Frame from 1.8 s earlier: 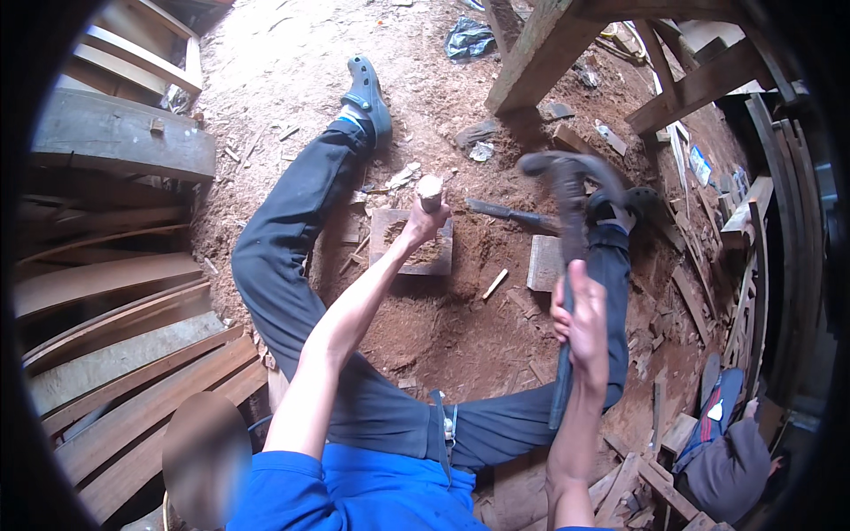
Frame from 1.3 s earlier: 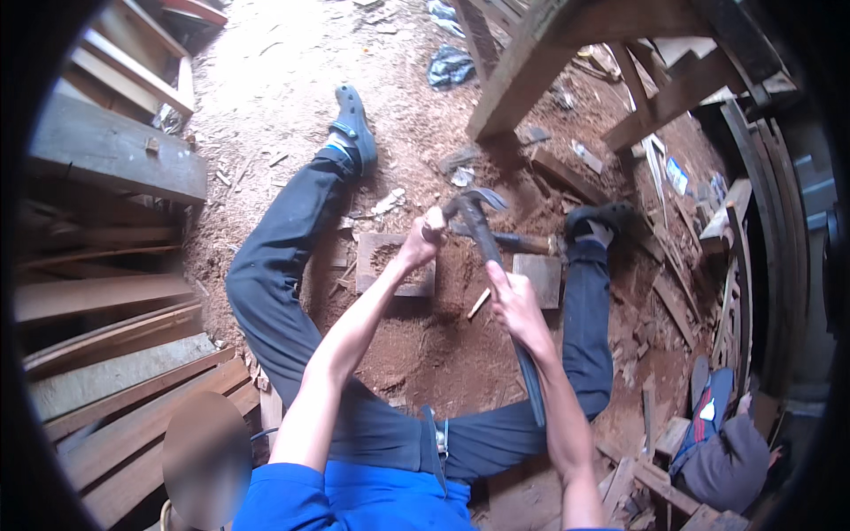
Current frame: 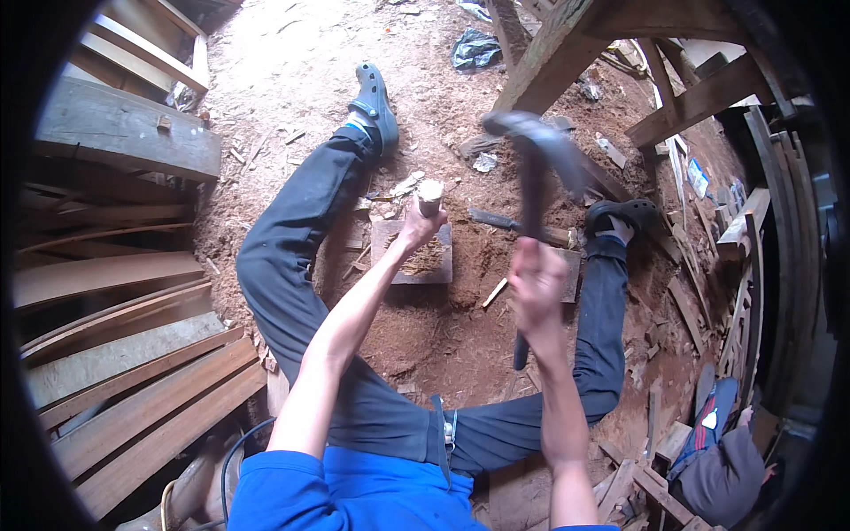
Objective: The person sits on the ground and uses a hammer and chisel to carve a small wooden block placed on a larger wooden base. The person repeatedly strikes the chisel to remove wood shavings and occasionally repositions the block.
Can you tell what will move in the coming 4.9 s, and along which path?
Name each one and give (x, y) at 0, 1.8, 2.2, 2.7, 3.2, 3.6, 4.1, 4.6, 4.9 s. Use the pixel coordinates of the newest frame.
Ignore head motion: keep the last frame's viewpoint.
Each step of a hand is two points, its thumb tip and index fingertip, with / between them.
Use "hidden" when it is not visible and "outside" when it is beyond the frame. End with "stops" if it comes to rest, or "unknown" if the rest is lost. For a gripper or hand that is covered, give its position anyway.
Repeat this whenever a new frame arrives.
claw hammer: (533, 199) (510, 253) (465, 293) (471, 290) (473, 289) (508, 293) (511, 225) (475, 290) (468, 287)
wood-handled chisel: (429, 202) (437, 214) (416, 184) (423, 197) (435, 204) (453, 201) (456, 205) (448, 192) (445, 181)
left hand: (442, 211)/(443, 210) (449, 219)/(445, 216) (433, 190)/(431, 194) (439, 204)/(434, 202) (450, 216)/(444, 215) (461, 215)/(461, 212) (463, 217)/(463, 212) (455, 208)/(452, 208) (454, 194)/(451, 197)
right hand: (530, 242)/(516, 276) (506, 258)/(509, 296) (471, 307)/(487, 333) (480, 302)/(487, 334) (480, 302)/(486, 334) (514, 296)/(510, 330) (536, 225)/(537, 261) (481, 304)/(493, 333) (470, 301)/(483, 327)

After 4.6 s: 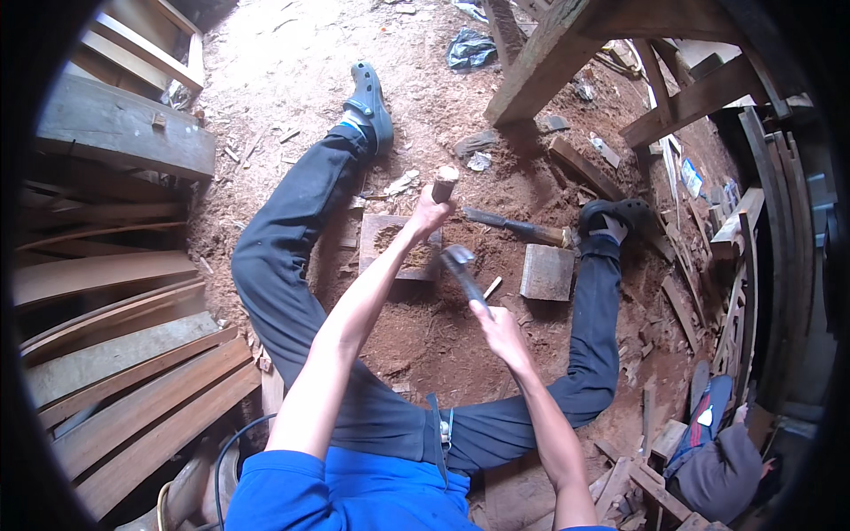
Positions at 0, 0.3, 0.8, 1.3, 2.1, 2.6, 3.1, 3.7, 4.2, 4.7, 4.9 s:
claw hammer: (470, 288) (463, 285) (464, 284) (472, 275) (493, 247) (470, 274) (469, 280) (467, 281) (515, 236) (461, 235) (478, 259)
wood-handled chisel: (442, 191) (440, 180) (393, 164) (392, 193) (406, 196) (375, 193) (385, 208) (381, 208) (387, 208) (405, 215) (401, 213)
left hand: (450, 207)/(447, 207) (449, 193)/(446, 196) (416, 167)/(412, 174) (409, 200)/(403, 193) (415, 209)/(416, 190) (391, 200)/(388, 202) (400, 217)/(396, 211) (395, 215)/(391, 206) (403, 216)/(398, 209) (413, 219)/(413, 211) (414, 226)/(412, 212)
right hand: (475, 303)/(488, 332) (465, 299)/(478, 326) (469, 297)/(480, 325) (476, 283)/(484, 316) (494, 255)/(500, 292) (480, 287)/(499, 311) (474, 293)/(489, 319) (473, 295)/(488, 320) (522, 266)/(518, 303) (464, 246)/(481, 279) (479, 272)/(487, 304)

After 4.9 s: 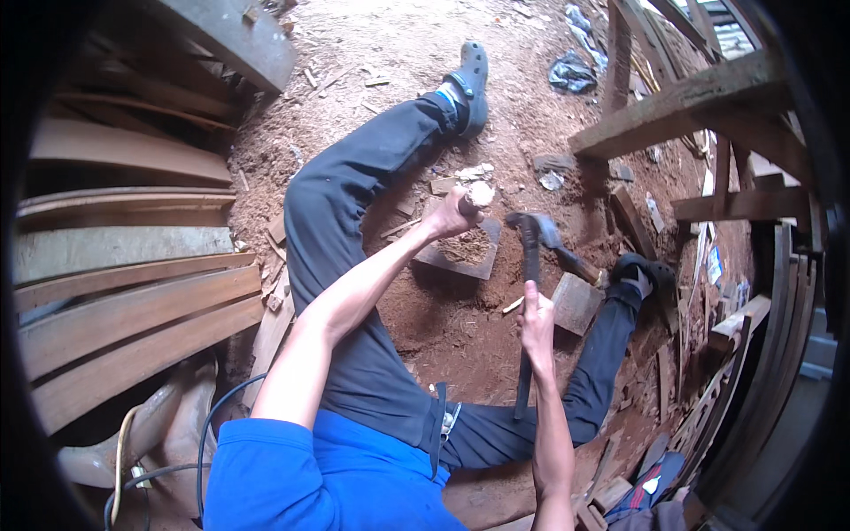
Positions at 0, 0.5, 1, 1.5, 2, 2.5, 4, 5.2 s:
claw hammer: (531, 272) (504, 281) (503, 283) (505, 282) (623, 255) (535, 271) (638, 203) (542, 282)
wood-handled chisel: (473, 202) (467, 167) (440, 168) (450, 181) (470, 202) (474, 201) (476, 187) (467, 207)
left hand: (481, 219)/(483, 205) (488, 170)/(484, 164) (459, 157)/(453, 163) (469, 183)/(465, 185) (487, 208)/(478, 206) (487, 209)/(480, 206) (490, 197)/(488, 190) (482, 215)/(473, 217)
right hand: (530, 284)/(524, 315) (506, 295)/(508, 322) (505, 295)/(504, 322) (505, 296)/(507, 324) (609, 309)/(577, 330) (533, 285)/(526, 320) (609, 262)/(579, 293) (547, 297)/(540, 328)

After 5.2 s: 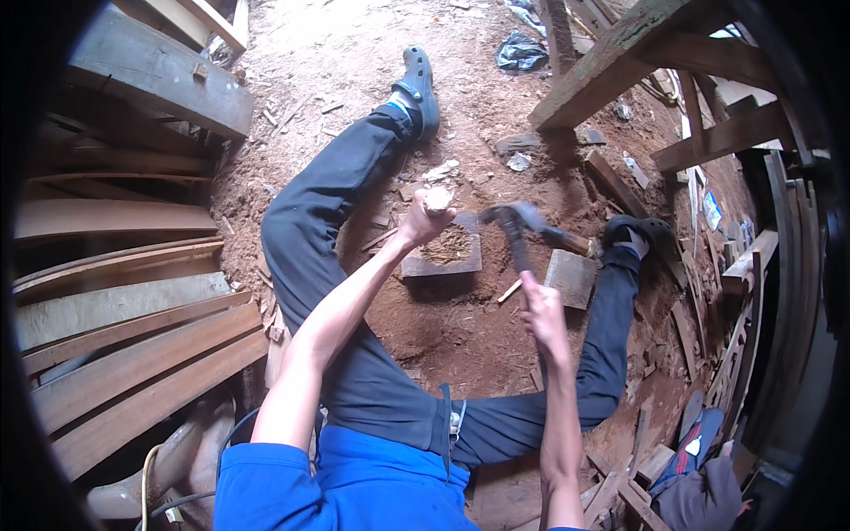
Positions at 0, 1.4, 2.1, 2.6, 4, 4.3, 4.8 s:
claw hammer: (521, 262) (489, 274) (486, 272) (486, 273) (492, 270) (541, 243) (520, 255)
wood-handled chisel: (436, 206) (429, 204) (428, 206) (438, 211) (445, 202) (457, 212) (460, 216)
left hand: (452, 210)/(444, 214) (448, 207)/(445, 210) (449, 211)/(443, 215) (457, 219)/(447, 218) (462, 215)/(456, 211) (468, 223)/(465, 222) (469, 228)/(471, 221)
right hand: (528, 276)/(530, 308) (492, 286)/(507, 315) (490, 287)/(502, 314) (490, 287)/(501, 314) (496, 282)/(509, 311) (546, 254)/(538, 290) (526, 265)/(529, 302)

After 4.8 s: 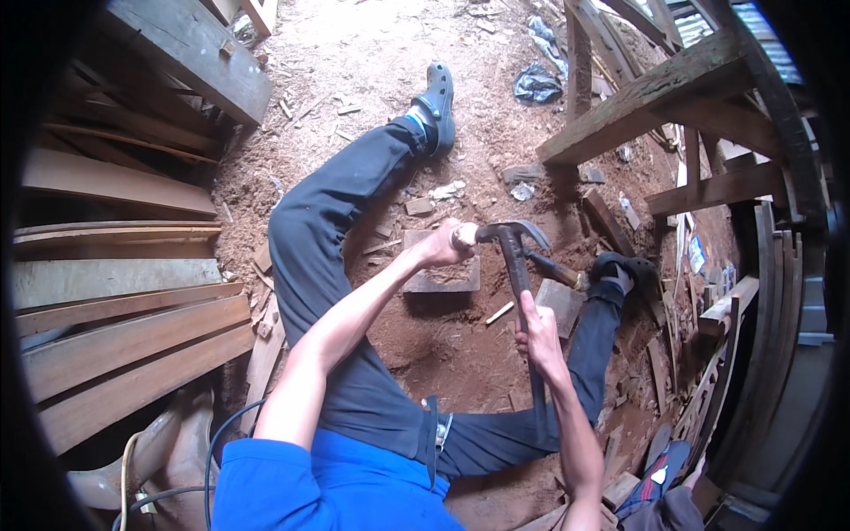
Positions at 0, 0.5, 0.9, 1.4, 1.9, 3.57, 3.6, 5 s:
claw hammer: (519, 283) (489, 292) (513, 293) (640, 308) (517, 291) (528, 288) (538, 290) (560, 286)
wood-handled chisel: (464, 238) (440, 209) (445, 220) (462, 240) (457, 231) (461, 249) (466, 249) (470, 239)
left hand: (471, 250)/(473, 244) (460, 215)/(454, 217) (460, 230)/(453, 230) (474, 249)/(468, 246) (472, 236)/(465, 237) (480, 251)/(472, 251) (481, 253)/(473, 253) (479, 249)/(475, 247)
right hand: (524, 293)/(522, 327) (491, 303)/(493, 329) (520, 303)/(512, 332) (598, 340)/(566, 340) (520, 302)/(520, 329) (531, 297)/(528, 325) (541, 299)/(536, 326) (566, 300)/(547, 326)

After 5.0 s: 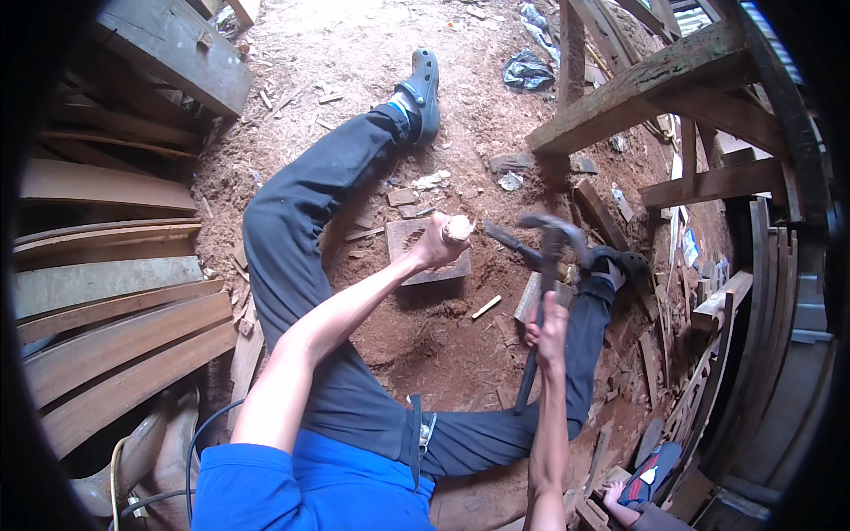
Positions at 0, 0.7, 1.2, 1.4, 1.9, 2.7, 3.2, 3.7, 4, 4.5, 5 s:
claw hammer: (549, 281) (525, 289) (494, 284) (567, 270) (525, 278) (577, 253) (520, 258) (506, 284) (542, 272) (503, 262) (491, 280)
wood-handled chisel: (454, 231) (457, 231) (443, 224) (446, 220) (457, 223) (446, 202) (456, 211) (446, 205) (434, 203) (453, 210) (444, 199)
left hand: (464, 241)/(460, 239) (466, 240)/(462, 239) (457, 229)/(453, 224) (459, 230)/(455, 223) (466, 230)/(461, 230) (460, 211)/(456, 211) (464, 212)/(463, 209) (463, 201)/(457, 202) (451, 208)/(450, 206) (463, 215)/(460, 212) (456, 198)/(457, 199)
right hand: (554, 296)/(535, 323) (527, 301)/(520, 335) (500, 290)/(495, 320) (564, 298)/(543, 324) (522, 287)/(516, 317) (578, 281)/(552, 309) (522, 267)/(515, 300) (509, 284)/(498, 309) (549, 286)/(532, 317) (504, 275)/(509, 308) (495, 285)/(490, 312)

